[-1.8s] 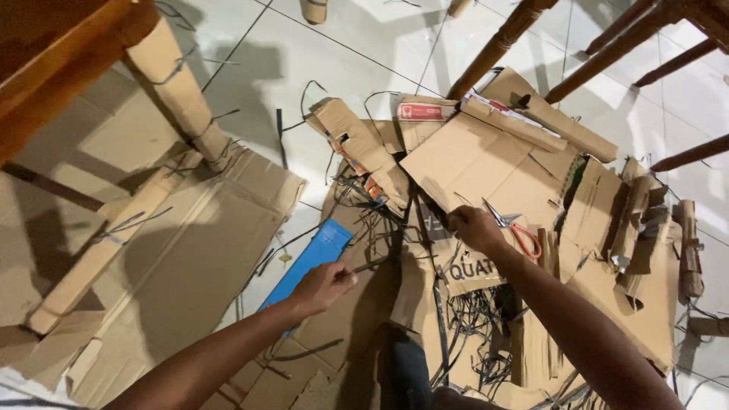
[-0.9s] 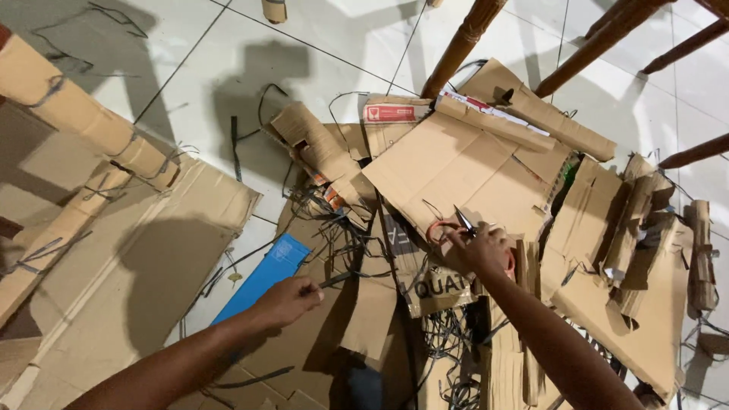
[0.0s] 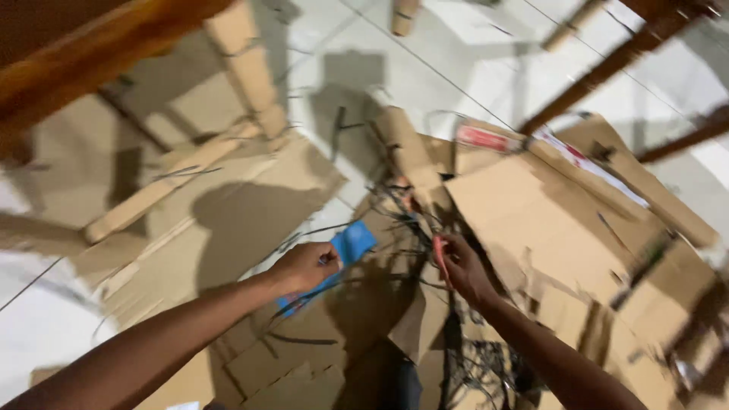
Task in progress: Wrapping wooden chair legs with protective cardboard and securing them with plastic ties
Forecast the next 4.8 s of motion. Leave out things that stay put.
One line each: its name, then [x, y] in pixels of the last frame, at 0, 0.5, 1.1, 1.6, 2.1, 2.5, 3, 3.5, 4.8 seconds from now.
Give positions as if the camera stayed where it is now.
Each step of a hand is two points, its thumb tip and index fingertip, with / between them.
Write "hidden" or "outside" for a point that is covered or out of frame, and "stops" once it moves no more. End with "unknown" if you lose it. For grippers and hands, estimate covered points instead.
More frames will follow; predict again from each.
red-handled scissors: [440, 253] [127, 271] outside outside outside [79, 294] [237, 248] [268, 234] [233, 228]
black plastic tie: [330, 260] [45, 307] [12, 266] [6, 274] [18, 293] [85, 296] hidden hidden [139, 296]
short black plastic tie piece: hidden hidden hidden hidden hidden hidden [152, 287] [184, 318] [184, 318]
left hand: [339, 264]/[335, 264] [62, 283]/[59, 275] [15, 271]/[21, 268] [6, 274]/[4, 273] [11, 288]/[10, 285] [87, 301]/[87, 290] [162, 311]/[165, 291] [256, 314]/[260, 297] [120, 307]/[126, 307]
right hand: [439, 256]/[441, 238] [218, 257]/[204, 247] [120, 277]/[118, 265] [50, 281]/[52, 266] [75, 275]/[82, 262] [159, 292]/[154, 271] [280, 249]/[272, 232] [300, 225]/[287, 213] [157, 296]/[169, 297]

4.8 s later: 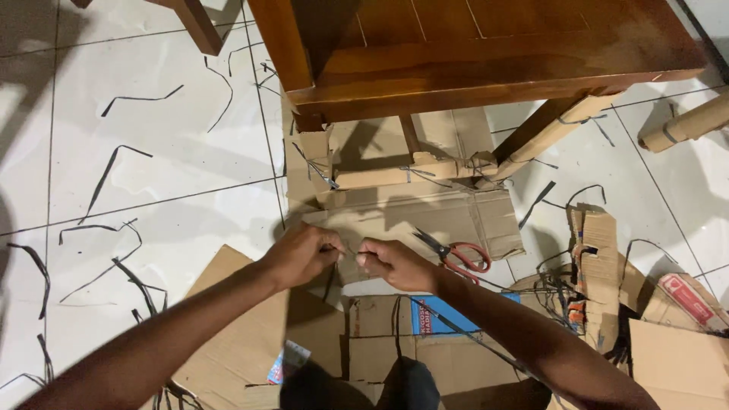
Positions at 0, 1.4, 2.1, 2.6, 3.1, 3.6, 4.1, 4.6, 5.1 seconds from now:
black plastic tie: [351, 251] [403, 180] [343, 178] [336, 183] [325, 201] [327, 202] [318, 197] [316, 194] [322, 191]
left hand: [340, 252]/[343, 255] [336, 190]/[308, 149] [342, 179]/[317, 142] [319, 192]/[312, 169] [322, 191]/[320, 192] [327, 206]/[327, 201] [315, 204]/[319, 199] [312, 196]/[316, 198] [317, 190]/[313, 190]
right hand: [360, 258]/[362, 263] [409, 187]/[398, 191] [346, 173]/[339, 180] [346, 176]/[339, 179] [334, 208]/[329, 206] [335, 205]/[332, 203] [323, 193]/[318, 195] [323, 196]/[315, 190] [329, 197]/[326, 195]

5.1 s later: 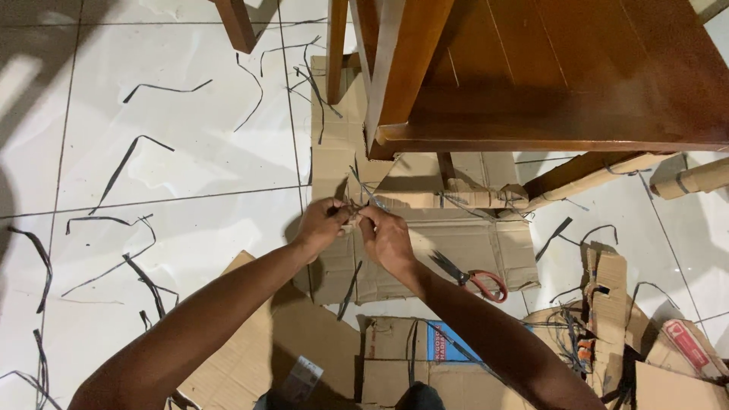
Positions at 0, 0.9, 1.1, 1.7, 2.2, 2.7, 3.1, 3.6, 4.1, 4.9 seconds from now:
left hand: [351, 210]/[346, 209] [347, 221]/[349, 214] [343, 217]/[346, 214] [329, 196]/[337, 202] [345, 209]/[339, 215] [341, 218]/[331, 228] [335, 219]/[344, 210] [344, 221]/[346, 218] [346, 206]/[347, 213] [348, 205]/[350, 212]
right hand: [363, 218]/[359, 216] [357, 220]/[352, 214] [361, 224]/[361, 214] [377, 227]/[368, 227] [370, 234]/[364, 233] [374, 215]/[366, 211] [374, 223]/[364, 215] [361, 221]/[350, 213] [356, 214]/[348, 211] [359, 209]/[362, 210]

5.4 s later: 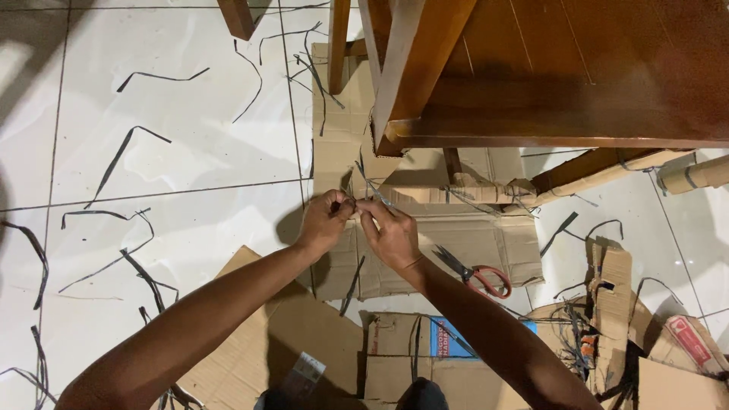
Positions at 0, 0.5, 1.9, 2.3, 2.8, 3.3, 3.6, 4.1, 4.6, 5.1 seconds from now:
black plastic tie: [354, 204] [355, 203] [355, 206] [361, 208] [363, 214] [362, 222] [361, 221] [358, 226] [361, 244] [348, 298]
left hand: [351, 202]/[351, 209] [350, 201]/[350, 208] [350, 208]/[351, 204] [346, 200]/[349, 201] [351, 199]/[347, 198] [359, 206]/[360, 216] [365, 203]/[362, 213] [364, 206]/[359, 213] [353, 236]/[351, 233] [312, 272]/[312, 268]
right hand: [365, 208]/[356, 207] [364, 208]/[361, 209] [361, 212]/[358, 208] [374, 219]/[369, 221] [372, 225]/[368, 228] [367, 232]/[361, 233] [366, 234]/[360, 233] [364, 243]/[359, 240] [378, 281]/[374, 280] [350, 304]/[350, 302]

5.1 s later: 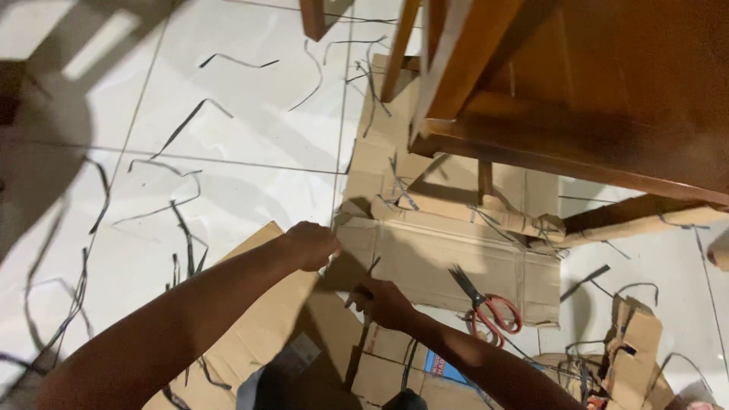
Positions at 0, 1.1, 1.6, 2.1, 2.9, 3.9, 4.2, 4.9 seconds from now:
thin black plastic tie: [371, 112] [359, 93] [362, 133] [366, 148] [453, 242] [390, 219] [386, 216] [376, 213]
left hand: [327, 261]/[328, 258] [372, 166]/[372, 140] [358, 203]/[372, 180] [353, 201]/[351, 202] [389, 230]/[376, 196] [378, 222]/[386, 181] [375, 209]/[392, 187] [366, 212]/[368, 212]
right hand: [356, 299]/[356, 298] [346, 314]/[345, 253] [340, 304]/[341, 256] [363, 271]/[366, 261] [447, 257]/[441, 257] [387, 220]/[382, 227] [389, 221]/[383, 233] [380, 236]/[377, 239]

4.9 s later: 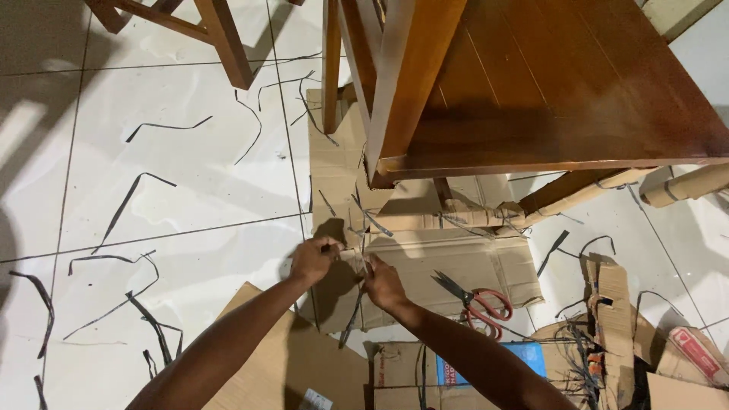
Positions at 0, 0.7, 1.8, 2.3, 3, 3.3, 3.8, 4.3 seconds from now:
left hand: [340, 244]/[341, 243] [351, 258]/[351, 254] [347, 255]/[349, 249] [346, 250]/[348, 242] [355, 255]/[355, 255] [352, 253]/[351, 252] [357, 244]/[354, 245] [354, 247]/[353, 248]
right hand: [360, 265]/[358, 268] [353, 268]/[354, 272] [361, 257]/[358, 253] [366, 260]/[362, 257] [372, 261]/[365, 254] [366, 258]/[360, 255] [361, 252]/[358, 251] [366, 251]/[362, 248]

